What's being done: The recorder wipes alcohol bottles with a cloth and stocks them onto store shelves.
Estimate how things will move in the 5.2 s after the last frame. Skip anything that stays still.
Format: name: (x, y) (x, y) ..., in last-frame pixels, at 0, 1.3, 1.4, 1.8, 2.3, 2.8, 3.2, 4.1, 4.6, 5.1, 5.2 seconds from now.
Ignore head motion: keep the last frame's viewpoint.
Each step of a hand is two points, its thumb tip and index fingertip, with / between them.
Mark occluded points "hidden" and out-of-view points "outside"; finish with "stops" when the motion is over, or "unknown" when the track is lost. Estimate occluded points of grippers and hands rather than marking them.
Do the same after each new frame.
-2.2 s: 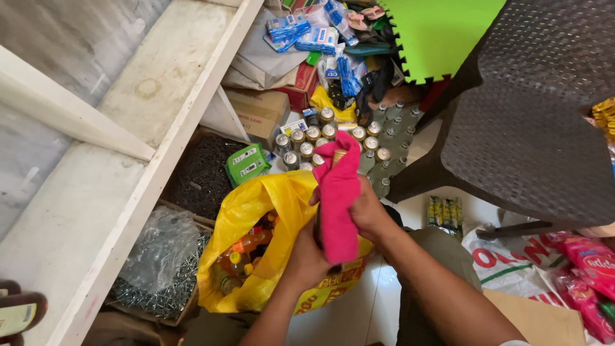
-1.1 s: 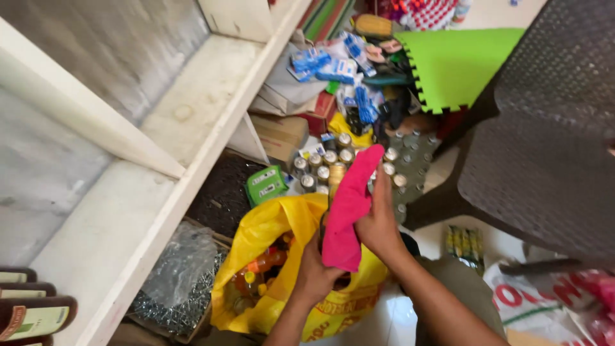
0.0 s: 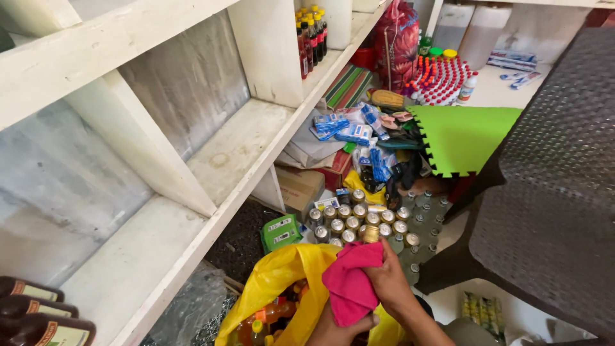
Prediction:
pink cloth: (352, 279) (371, 255) (379, 253) (380, 252) (345, 261) (350, 265) (351, 264) (351, 265) (367, 273) (353, 261) (334, 288)
gold-capped Emperador brandy bottle: (363, 293) (370, 301) (372, 298) (375, 292) (353, 286) (354, 287) (354, 286) (355, 279) (324, 264) (350, 278) (331, 266)
left hand: (370, 321)/(365, 293) (378, 331)/(381, 309) (381, 331)/(380, 309) (379, 335)/(369, 304) (366, 313)/(363, 302) (367, 311)/(366, 306) (367, 310)/(361, 307) (360, 297)/(355, 283) (301, 272)/(317, 260) (332, 269)/(341, 259) (319, 262)/(329, 263)
right hand: (356, 259)/(356, 242) (389, 242)/(377, 235) (391, 240)/(375, 236) (396, 239)/(387, 231) (356, 261)/(353, 237) (370, 262)/(363, 240) (372, 267)/(370, 237) (372, 265)/(369, 228) (370, 283)/(362, 252) (350, 266)/(355, 232) (334, 295)/(333, 259)

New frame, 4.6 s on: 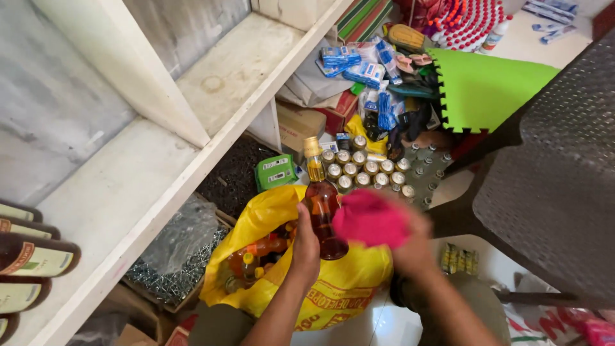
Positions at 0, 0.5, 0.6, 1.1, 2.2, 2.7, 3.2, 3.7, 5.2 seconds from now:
pink cloth: (371, 218) (356, 205) (334, 229) (341, 213) (331, 227) (325, 238) (363, 205) (358, 203) (361, 192)
gold-capped Emperador brandy bottle: (323, 204) (350, 220) (331, 207) (339, 212) (325, 203) (316, 201) (337, 211) (336, 209) (346, 221)
left hand: (299, 210)/(315, 200) (332, 210)/(341, 201) (320, 202)/(328, 204) (323, 204)/(330, 197) (305, 202)/(327, 202) (300, 201)/(313, 198) (319, 206)/(344, 214) (327, 205)/(340, 197) (342, 218)/(351, 230)
right hand: (373, 228)/(368, 196) (352, 209)/(363, 175) (333, 236)/(336, 200) (342, 216)/(338, 182) (338, 240)/(330, 195) (326, 253)/(333, 210) (358, 204)/(350, 201) (352, 213)/(356, 180) (352, 201)/(370, 166)

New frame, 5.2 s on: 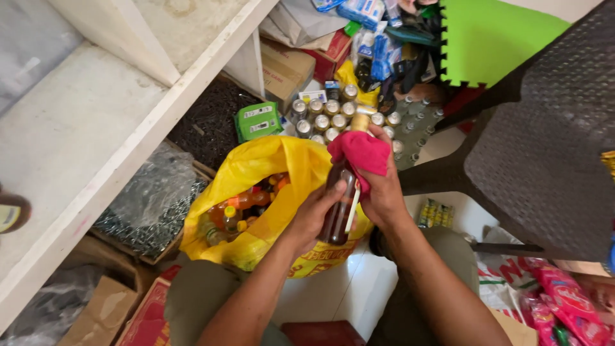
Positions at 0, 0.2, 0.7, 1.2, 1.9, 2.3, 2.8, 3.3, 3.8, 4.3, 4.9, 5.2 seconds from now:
pink cloth: (362, 155) (373, 154) (377, 151) (375, 161) (335, 174) (340, 155) (322, 153) (310, 201) (308, 197) (315, 192) (336, 174) (342, 171)
gold-capped Emperador brandy bottle: (345, 185) (351, 191) (352, 193) (320, 156) (303, 158) (310, 165) (301, 173) (287, 153) (257, 150) (273, 154) (303, 165) (319, 172)
left hand: (342, 183)/(348, 195) (343, 182)/(352, 206) (351, 183)/(353, 195) (312, 159)/(326, 172) (302, 161)/(311, 173) (306, 164)/(315, 174) (289, 162)/(310, 168) (269, 150)/(289, 148) (247, 150)/(265, 144) (254, 157)/(282, 150) (294, 162)/(316, 155) (307, 171)/(328, 170)
right hand: (353, 164)/(373, 125) (364, 162)/(383, 124) (366, 157)/(367, 150) (370, 162)/(358, 150) (331, 190)/(326, 173) (338, 180)/(333, 168) (318, 163)/(307, 145) (304, 204)/(298, 165) (303, 212)/(300, 187) (308, 205)/(308, 169) (329, 185)/(322, 183) (330, 187)/(331, 163)

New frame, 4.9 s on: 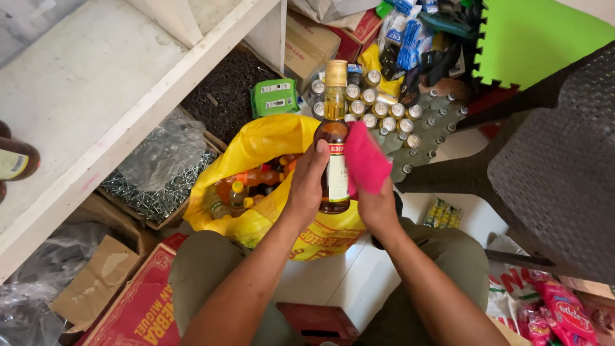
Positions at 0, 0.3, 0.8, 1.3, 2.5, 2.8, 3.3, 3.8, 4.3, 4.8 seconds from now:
pink cloth: (366, 159) (373, 156) (374, 159) (397, 151) (404, 152) (407, 156) (374, 167) (416, 131) (409, 159) (393, 153)
gold-capped Emperador brandy bottle: (333, 144) (348, 154) (357, 164) (363, 169) (361, 161) (348, 145) (340, 146) (352, 151) (372, 178) (369, 178)
left hand: (327, 139)/(348, 136) (337, 151)/(357, 154) (346, 161)/(362, 174) (360, 182)/(372, 190) (366, 178)/(363, 171) (351, 158)/(359, 157) (340, 156)/(351, 155) (353, 167)/(363, 161) (367, 194)/(378, 192) (391, 194)/(367, 196)
right hand: (357, 170)/(349, 167) (357, 172)/(362, 146) (361, 175)/(385, 127) (394, 164)/(384, 159) (422, 163)/(408, 131) (455, 182)/(428, 116) (390, 193)/(374, 136) (420, 174)/(425, 148) (405, 200)/(406, 118) (384, 177)/(397, 141)

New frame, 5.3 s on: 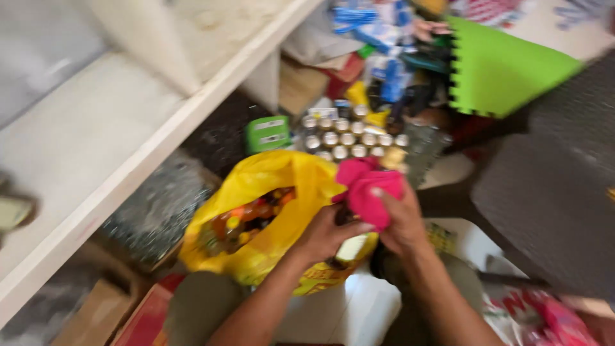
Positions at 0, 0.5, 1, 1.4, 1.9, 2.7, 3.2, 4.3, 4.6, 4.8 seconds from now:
pink cloth: (370, 190) (376, 185) (377, 189) (387, 180) (384, 178) (389, 183) (387, 186) (389, 179) (409, 181) (401, 181)
gold-capped Emperador brandy bottle: (363, 216) (364, 209) (349, 220) (364, 210) (344, 205) (336, 212) (340, 218) (364, 209) (369, 221) (367, 223)
left hand: (374, 229)/(367, 224) (372, 232)/(362, 230) (344, 224)/(357, 234) (371, 241)/(362, 218) (354, 230)/(349, 217) (340, 241)/(345, 229) (343, 244)/(350, 236) (373, 241)/(362, 223) (372, 248)/(378, 243) (375, 244)/(373, 233)
right hand: (375, 191)/(380, 178) (375, 190)/(390, 162) (379, 191)/(386, 161) (391, 181)/(409, 150) (382, 208)/(384, 156) (382, 200)/(387, 166) (378, 200)/(387, 167) (376, 187)/(393, 162) (404, 196)/(404, 160) (390, 187)/(394, 168)

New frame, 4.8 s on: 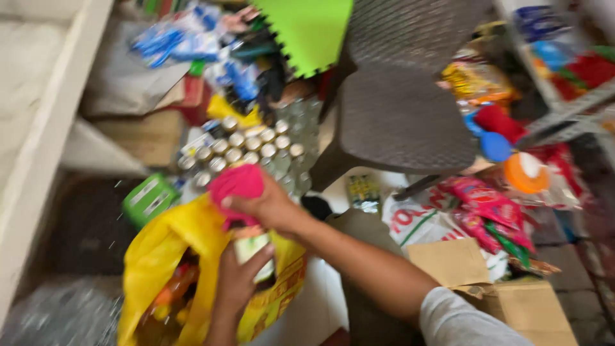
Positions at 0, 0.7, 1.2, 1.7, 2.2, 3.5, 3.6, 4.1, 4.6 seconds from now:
pink cloth: (236, 192) (228, 192) (252, 181) (255, 178) (235, 179) (255, 168) (258, 166) (230, 180) (252, 173)
gold-capped Emperador brandy bottle: (250, 238) (248, 233) (249, 234) (248, 231) (258, 228) (256, 229) (257, 230) (253, 227) (258, 238)
left hand: (267, 252)/(262, 242) (269, 255)/(266, 242) (267, 271)/(270, 256) (266, 271)/(270, 256) (282, 251)/(266, 235) (268, 257)/(240, 229) (270, 259)/(243, 229) (277, 251)/(253, 235) (277, 265)/(270, 246)
right hand: (227, 206)/(224, 184) (240, 169)/(225, 181) (267, 159)/(241, 172) (275, 153)/(245, 165) (238, 169)/(240, 175) (258, 155)/(257, 159) (266, 155)/(259, 157) (222, 174)/(228, 182) (260, 160)/(254, 161)

